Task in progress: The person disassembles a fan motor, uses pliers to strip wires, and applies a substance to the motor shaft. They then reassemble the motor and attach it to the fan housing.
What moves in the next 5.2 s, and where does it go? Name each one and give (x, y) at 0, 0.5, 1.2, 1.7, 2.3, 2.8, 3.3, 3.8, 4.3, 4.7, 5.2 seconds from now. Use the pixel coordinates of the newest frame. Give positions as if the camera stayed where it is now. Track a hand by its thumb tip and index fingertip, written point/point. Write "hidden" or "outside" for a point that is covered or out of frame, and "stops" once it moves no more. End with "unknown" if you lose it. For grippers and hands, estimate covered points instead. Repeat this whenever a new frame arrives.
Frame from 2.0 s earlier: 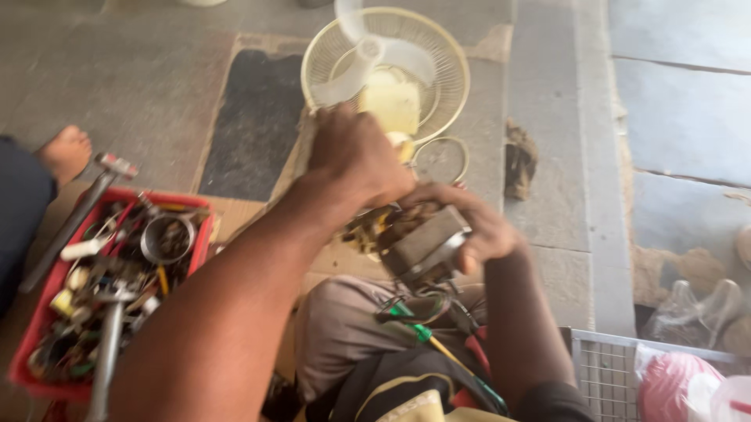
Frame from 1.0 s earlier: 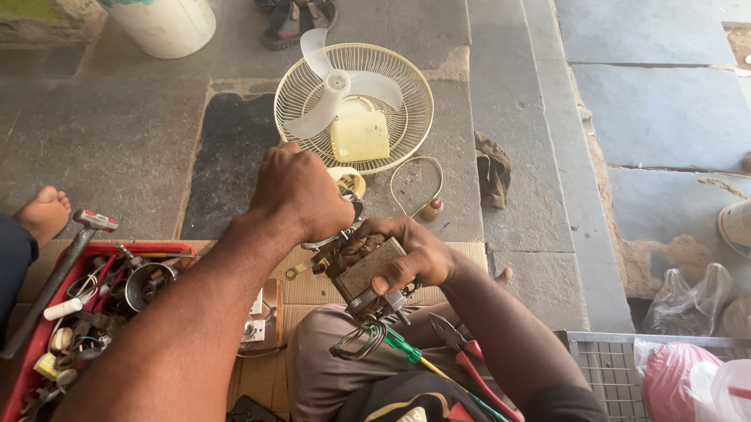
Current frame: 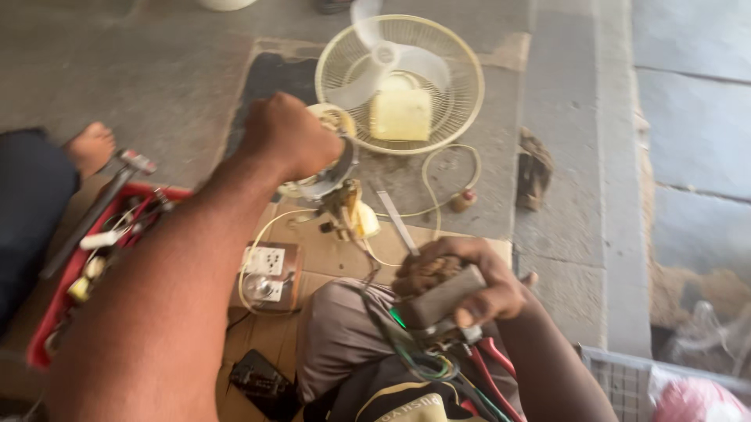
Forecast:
fan motor with copper windings and shaft: (441, 294) (440, 304) (459, 277) (454, 271) (454, 277) (460, 285) (420, 300) (425, 294) (433, 282) (437, 257) (428, 257)
cream fan stand with round motor housing: (343, 199) (300, 213) (370, 237) (405, 213) stops
steel cup of small parts: (179, 232) (179, 232) (179, 232) (179, 232) (179, 232) (176, 244) (336, 206) (437, 258) (430, 241) stops
left hand: (336, 140)/(309, 133) (242, 196)/(237, 191) (326, 264)/(318, 251) (373, 246)/(357, 238) (177, 247)/(188, 252) (187, 271)/(174, 273) (321, 230)/(321, 239) (419, 266)/(409, 270) (369, 253)/(376, 280) (401, 313)/(418, 323) (394, 242)/(424, 235)
right hand: (465, 319)/(417, 271) (463, 314)/(429, 277) (471, 271)/(450, 249) (452, 261)/(442, 239) (451, 264)/(444, 250) (459, 272)/(454, 258) (409, 309)/(412, 272) (416, 314)/(417, 274) (422, 293)/(433, 261) (425, 276)/(471, 214) (408, 290)/(460, 214)

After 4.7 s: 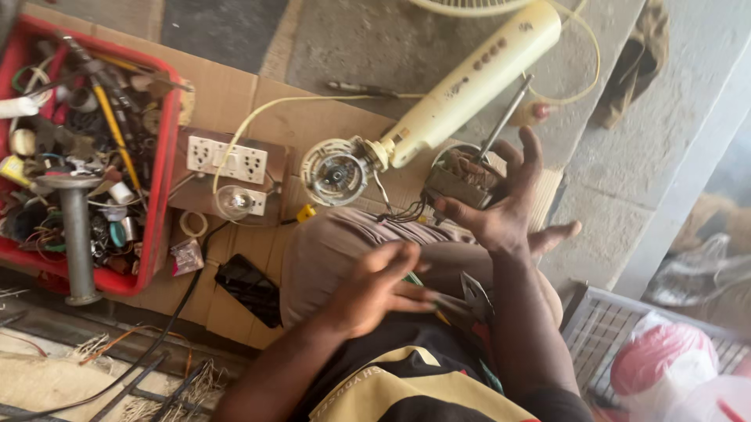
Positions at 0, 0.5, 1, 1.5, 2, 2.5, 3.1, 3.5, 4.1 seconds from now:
fan motor with copper windings and shaft: (462, 183) (452, 187) (445, 207) (445, 212) (443, 209) (439, 204) (422, 190) (410, 188) (415, 196)
green-handled screwdriver: (432, 305) (432, 305) (432, 305) (432, 305) (432, 305) (432, 305) (434, 265) (537, 233) (541, 197)
left hand: (405, 245)/(422, 251) (412, 165)/(454, 157) (423, 182)/(440, 167) (429, 187)/(447, 178) (431, 189)/(447, 176) (429, 176)/(439, 173) (404, 179)/(423, 164) (390, 162)/(415, 162) (403, 172)/(418, 167)
right hand: (442, 208)/(523, 130) (418, 216)/(511, 136) (484, 241)/(490, 203) (493, 211)/(487, 194) (499, 208)/(490, 193) (491, 215)/(486, 193) (433, 269)/(432, 253) (529, 243)/(525, 219) (539, 205)/(526, 203)

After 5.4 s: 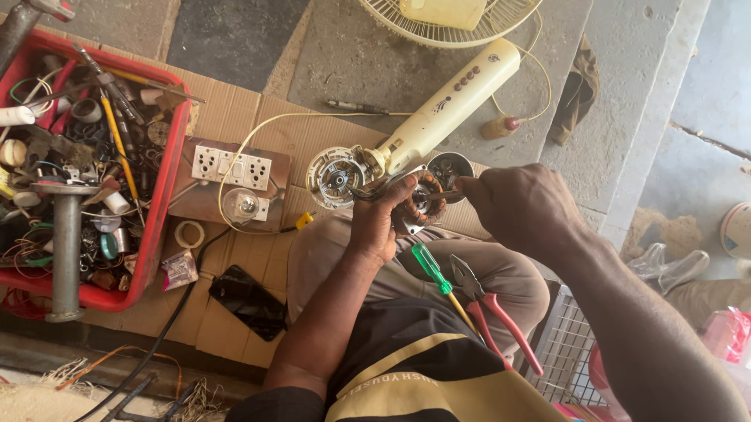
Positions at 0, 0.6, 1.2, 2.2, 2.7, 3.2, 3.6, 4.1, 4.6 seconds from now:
fan motor with copper windings and shaft: (421, 199) (419, 196) (390, 198) (336, 235) (335, 243) (340, 245) (341, 246) (344, 244) (347, 243)
left hand: (411, 179)/(414, 174) (405, 178)/(406, 168) (369, 180)/(394, 177) (301, 217)/(339, 205) (301, 230)/(338, 213) (305, 231)/(339, 219) (308, 232)/(340, 216) (311, 232)/(343, 219) (317, 230)/(346, 213)
right hand: (461, 181)/(485, 205) (460, 176)/(489, 212) (492, 174)/(495, 136) (468, 189)/(469, 178) (446, 203)/(447, 196) (465, 198)/(458, 189) (467, 195)/(458, 186) (444, 202)/(447, 199) (439, 200)/(442, 195)

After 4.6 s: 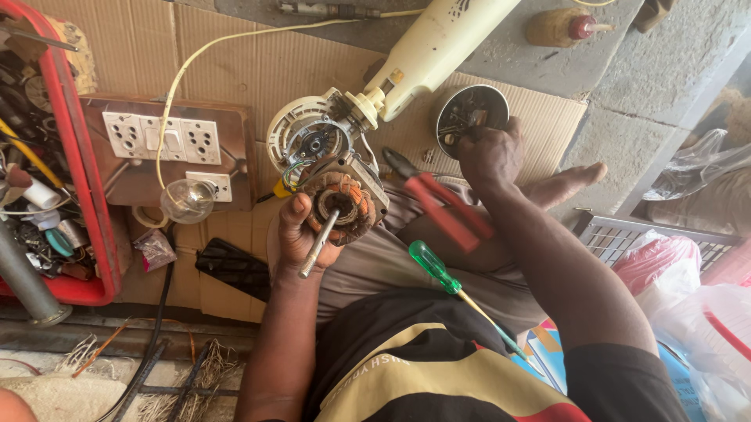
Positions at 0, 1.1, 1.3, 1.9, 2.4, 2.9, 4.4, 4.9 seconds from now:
fan motor with copper windings and shaft: (341, 203) (339, 188) (361, 180) (405, 121) (404, 117) (360, 174) (366, 182) (365, 182)
red-handled pliers: (429, 195) (435, 183) (497, 183) (599, 122) (554, 105) (541, 139) stops
left hand: (301, 199)/(337, 158) (296, 177)/(344, 141) (326, 163)/(364, 143) (373, 107)/(409, 87) (376, 102)/(400, 78) (327, 153)/(358, 119) (331, 170)/(357, 131) (330, 165)/(358, 127)
right hand: (456, 125)/(460, 115) (419, 197)/(424, 185) (508, 210)/(490, 177) (544, 139)/(540, 117) (522, 121)/(540, 120) (487, 118)/(487, 100) (468, 117)/(472, 107) (469, 111)/(471, 105)

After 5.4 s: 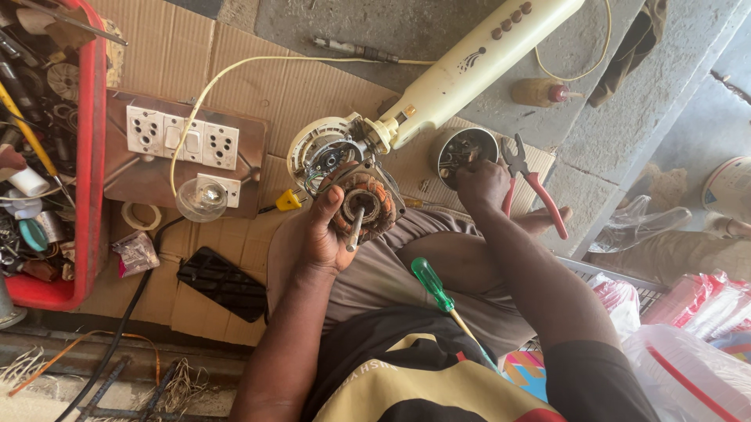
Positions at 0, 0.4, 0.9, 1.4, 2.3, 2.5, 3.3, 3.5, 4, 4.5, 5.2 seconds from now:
fan motor with copper windings and shaft: (363, 204) (366, 200) (374, 187) (388, 178) (396, 183) (399, 182) (367, 196) stops
left hand: (335, 182)/(359, 155) (340, 177)/(363, 153) (358, 159)/(375, 141) (377, 149)/(390, 131) (395, 147)/(404, 131) (394, 149)/(403, 134) (345, 166)/(376, 147) (345, 167)/(371, 145) (343, 168)/(365, 140) (347, 172)/(370, 145) (342, 175)/(367, 152)
right hand: (453, 151)/(459, 150) (527, 145)/(522, 138) (519, 183)/(523, 171) (426, 206)/(427, 188) (398, 185)/(389, 158) (407, 184)/(401, 146) (478, 154)/(480, 139) (454, 157)/(454, 144) (459, 158)/(454, 149) (446, 157)/(451, 141) (481, 149)/(476, 144)

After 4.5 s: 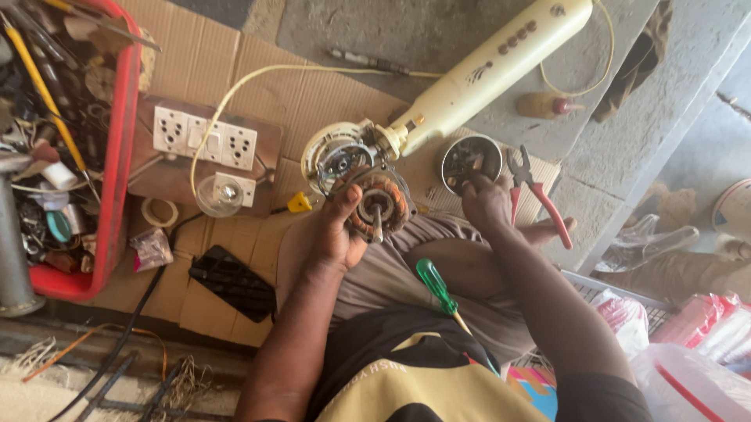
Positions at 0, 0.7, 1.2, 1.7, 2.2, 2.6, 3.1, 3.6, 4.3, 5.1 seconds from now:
fan motor with copper windings and shaft: (378, 204) (373, 205) (376, 192) (375, 173) (374, 166) (375, 175) (350, 180) (352, 189) (391, 189) (401, 184)
left hand: (358, 175)/(380, 152) (352, 179)/(377, 159) (359, 157)/(390, 151) (352, 146)/(371, 142) (357, 140)/(383, 134) (356, 139)/(392, 136) (328, 146)/(359, 140) (336, 146)/(364, 134) (383, 145)/(407, 133) (392, 144)/(409, 128)
right hand: (453, 167)/(458, 151) (487, 160)/(482, 155) (445, 147)/(456, 119) (454, 139)/(464, 140) (455, 143)/(463, 134) (472, 134)/(480, 133) (454, 144)/(457, 134) (454, 147)/(453, 139) (438, 204)/(439, 184) (421, 186)/(413, 149)

